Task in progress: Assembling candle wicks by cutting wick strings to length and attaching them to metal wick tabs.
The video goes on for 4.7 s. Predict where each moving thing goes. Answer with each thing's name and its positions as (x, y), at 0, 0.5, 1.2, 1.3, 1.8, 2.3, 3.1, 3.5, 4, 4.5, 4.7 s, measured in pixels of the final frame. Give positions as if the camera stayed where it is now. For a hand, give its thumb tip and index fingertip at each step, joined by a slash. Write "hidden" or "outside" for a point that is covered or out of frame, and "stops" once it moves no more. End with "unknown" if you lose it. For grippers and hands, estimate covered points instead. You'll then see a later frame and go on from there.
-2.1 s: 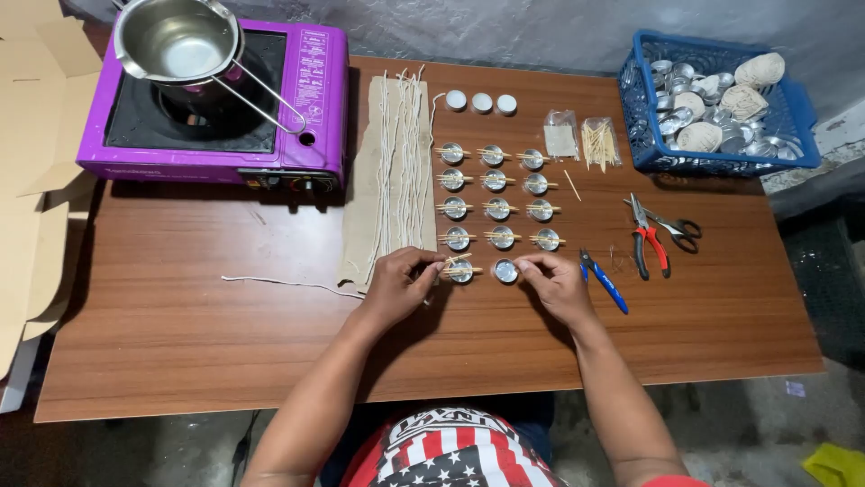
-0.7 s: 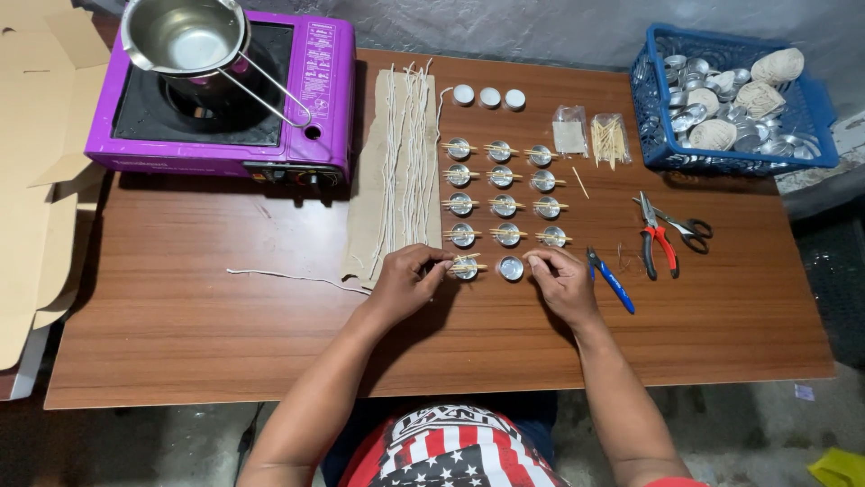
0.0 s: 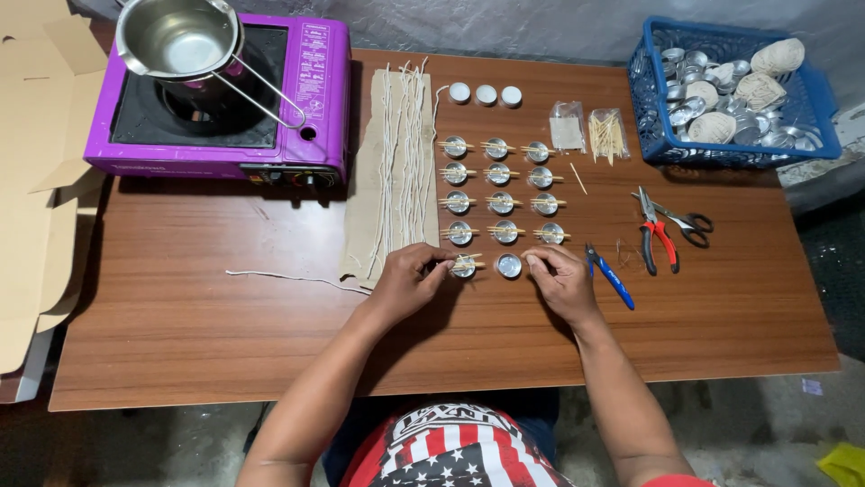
toothpick holder with wick: (466, 257) (469, 259) (467, 258) (469, 258) (486, 257) (505, 261) stops
left hand: (449, 264)/(454, 259) (453, 264)/(458, 257) (451, 264)/(455, 257) (453, 264)/(459, 257) (469, 260)/(473, 254) (482, 258)/(488, 253) (440, 268)/(442, 256) (402, 259)/(403, 249) (386, 299)/(384, 293) stops
right hand: (532, 258)/(523, 256) (535, 257)/(525, 254) (539, 252)/(530, 255) (540, 252)/(530, 256) (538, 254)/(527, 257) (520, 263)/(521, 244) (529, 266)/(527, 238) (528, 268)/(524, 236) (581, 258)/(584, 238) (703, 237)/(706, 218) (701, 233)/(704, 204)

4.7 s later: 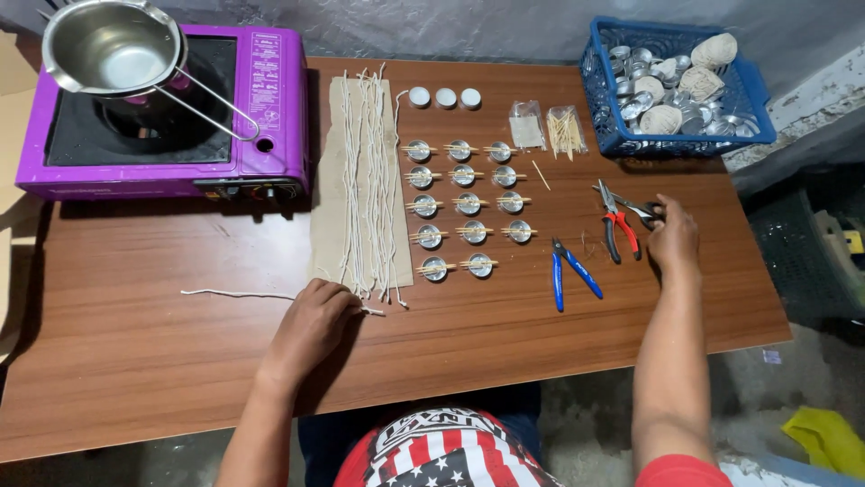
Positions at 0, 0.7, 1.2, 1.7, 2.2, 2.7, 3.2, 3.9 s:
black-handled scissors: (642, 212) (641, 210) (639, 213) (457, 336) (444, 355) (431, 348) stops
long white wick string: (284, 296) (287, 306) (298, 310) (303, 326) (305, 332) (319, 336) (321, 335) (327, 331)
left hand: (357, 309)/(357, 307) (360, 309)/(369, 299) (379, 310)/(375, 304) (390, 309)/(384, 304) (391, 305)/(385, 307) (407, 316)/(405, 311) (409, 316)/(408, 311) (413, 316)/(414, 317)
right hand: (659, 223)/(659, 196) (656, 238)/(670, 215) (640, 235)/(675, 217) (469, 363)/(468, 324) (450, 373)/(457, 348) (430, 364)/(445, 344) (429, 364)/(450, 351) (431, 367)/(453, 362)

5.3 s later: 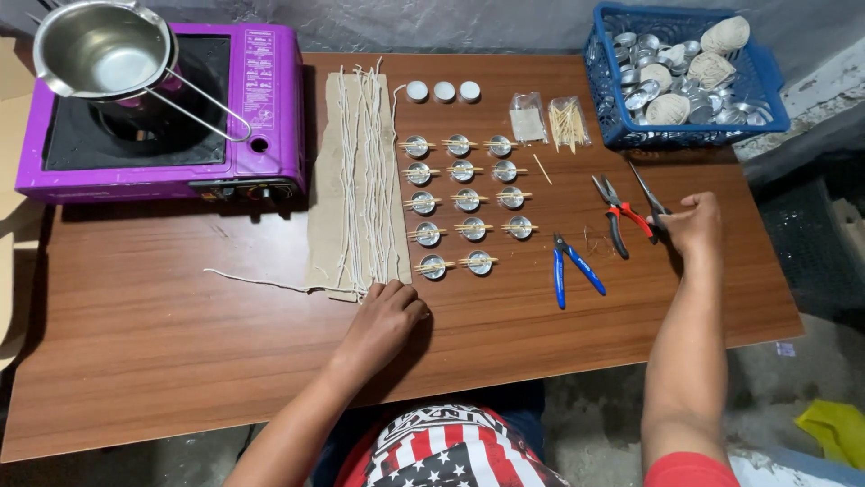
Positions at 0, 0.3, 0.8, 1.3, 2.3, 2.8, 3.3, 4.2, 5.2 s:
small bunch of toothpicks: hidden hidden hidden hidden hidden (575, 147) (577, 153) (427, 252) (428, 262)
left hand: (413, 314)/(416, 310) (417, 317)/(422, 313) (417, 278)/(418, 268) (360, 240)/(358, 231) (364, 242)/(360, 230) (363, 242)/(359, 231) (362, 242)/(358, 232) (426, 254)/(420, 246) (420, 255)/(410, 245)
right hand: (651, 218)/(684, 206) (667, 217)/(687, 203) (604, 174)/(617, 156) (576, 148)/(601, 132) (576, 154)/(600, 137) (581, 158)/(600, 133) (592, 168)/(604, 139) (430, 264)/(444, 216) (434, 269)/(440, 232)

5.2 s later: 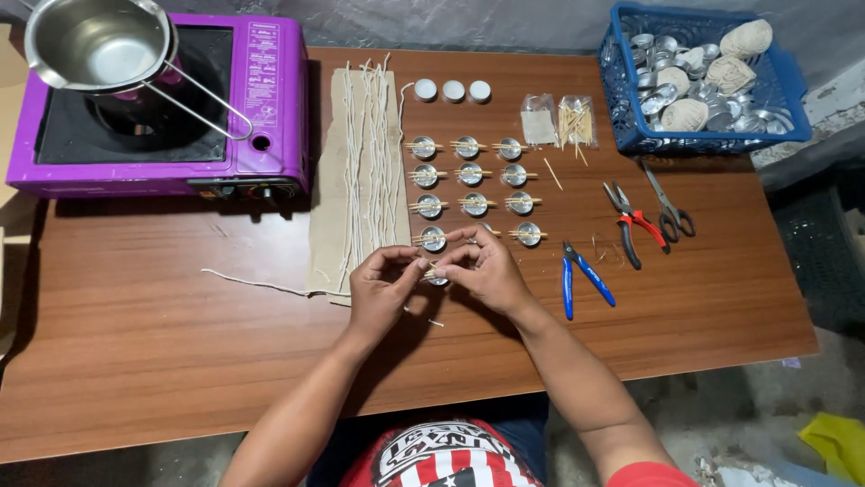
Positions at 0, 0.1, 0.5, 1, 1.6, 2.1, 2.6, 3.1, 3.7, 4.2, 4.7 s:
thin copper wire: hidden hidden hidden hidden hidden (588, 246) (591, 245) (570, 259) (450, 280) (451, 310) (451, 313)
left hand: (424, 261)/(414, 250) (422, 262)/(414, 252) (424, 271)/(416, 267) (424, 289)/(427, 282) (421, 292)/(426, 282) (415, 277)/(415, 273) (414, 278)/(414, 275) (417, 275)/(418, 270) (421, 277)/(422, 271) stops
right hand: (437, 275)/(445, 237) (439, 278)/(445, 236) (448, 276)/(456, 234) (441, 285)/(445, 242) (441, 283)/(443, 242) (600, 259)/(592, 226) (598, 264)/(593, 238) (587, 239)/(610, 207) (455, 265)/(450, 235) (438, 279)/(451, 238) (438, 282)/(454, 240)

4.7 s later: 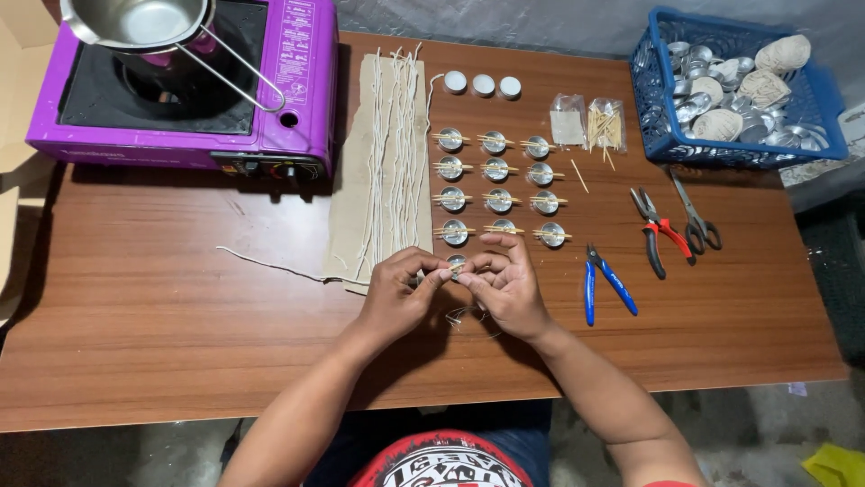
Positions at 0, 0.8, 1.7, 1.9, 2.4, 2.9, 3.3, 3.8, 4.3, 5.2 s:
small bunch of toothpicks: (456, 268) (462, 301) (457, 281) (458, 285) (461, 316) (461, 281) (462, 287) (459, 324) (459, 288) (461, 283)
thin copper wire: (476, 311) (488, 329) (463, 305) (468, 312) (470, 324) (462, 286) (463, 295) (462, 329) (460, 295) (463, 291)
left hand: (448, 270)/(452, 266) (454, 297)/(454, 303) (453, 288)/(457, 289) (455, 301)/(456, 302) (449, 316)/(443, 318) (450, 284)/(451, 286) (455, 298)/(458, 297) (449, 328)/(442, 331) (453, 293)/(455, 299) (459, 294)/(460, 291)
right hand: (463, 278)/(482, 236) (471, 292)/(480, 243) (463, 294)/(502, 279) (467, 291)/(502, 266) (467, 305)/(487, 289) (462, 296)/(487, 303) (468, 296)/(506, 283) (460, 317)/(481, 322) (460, 297)/(489, 317) (468, 293)/(499, 291)

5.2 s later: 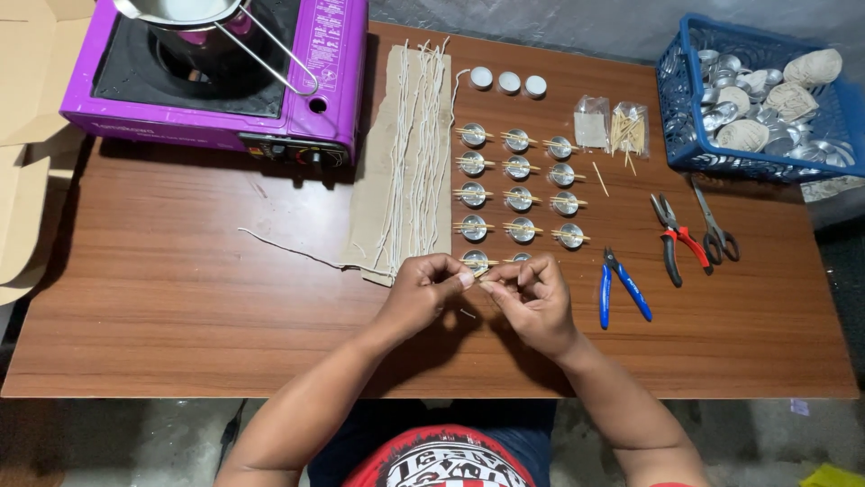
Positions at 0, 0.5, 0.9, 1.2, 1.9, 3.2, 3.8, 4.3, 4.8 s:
blue-handled wire cutters: (616, 283) (616, 277) (627, 277) (518, 308) (481, 287) (619, 248) (630, 246) (640, 259) (640, 259)
small bunch of toothpicks: (480, 273) (474, 265) (472, 255) (464, 248) (459, 246) (452, 242) (459, 242) (484, 266) (477, 282)
thin copper wire: (481, 281) (487, 267) (492, 255) (495, 246) (486, 242) (599, 246) (650, 224) stops
left hand: (477, 284)/(478, 281) (470, 276)/(473, 270) (469, 265)/(470, 257) (462, 258)/(463, 248) (459, 254)/(459, 246) (452, 252)/(451, 244) (457, 252)/(457, 245) (474, 285)/(477, 283) (468, 285)/(468, 286)
right hand: (486, 284)/(518, 284) (596, 293)/(637, 262) (607, 300)/(653, 274) (542, 330)/(545, 286) (499, 305)/(505, 268) (620, 266)/(643, 257) (620, 264)/(651, 240) (503, 267)/(505, 225) (488, 283)/(487, 250)

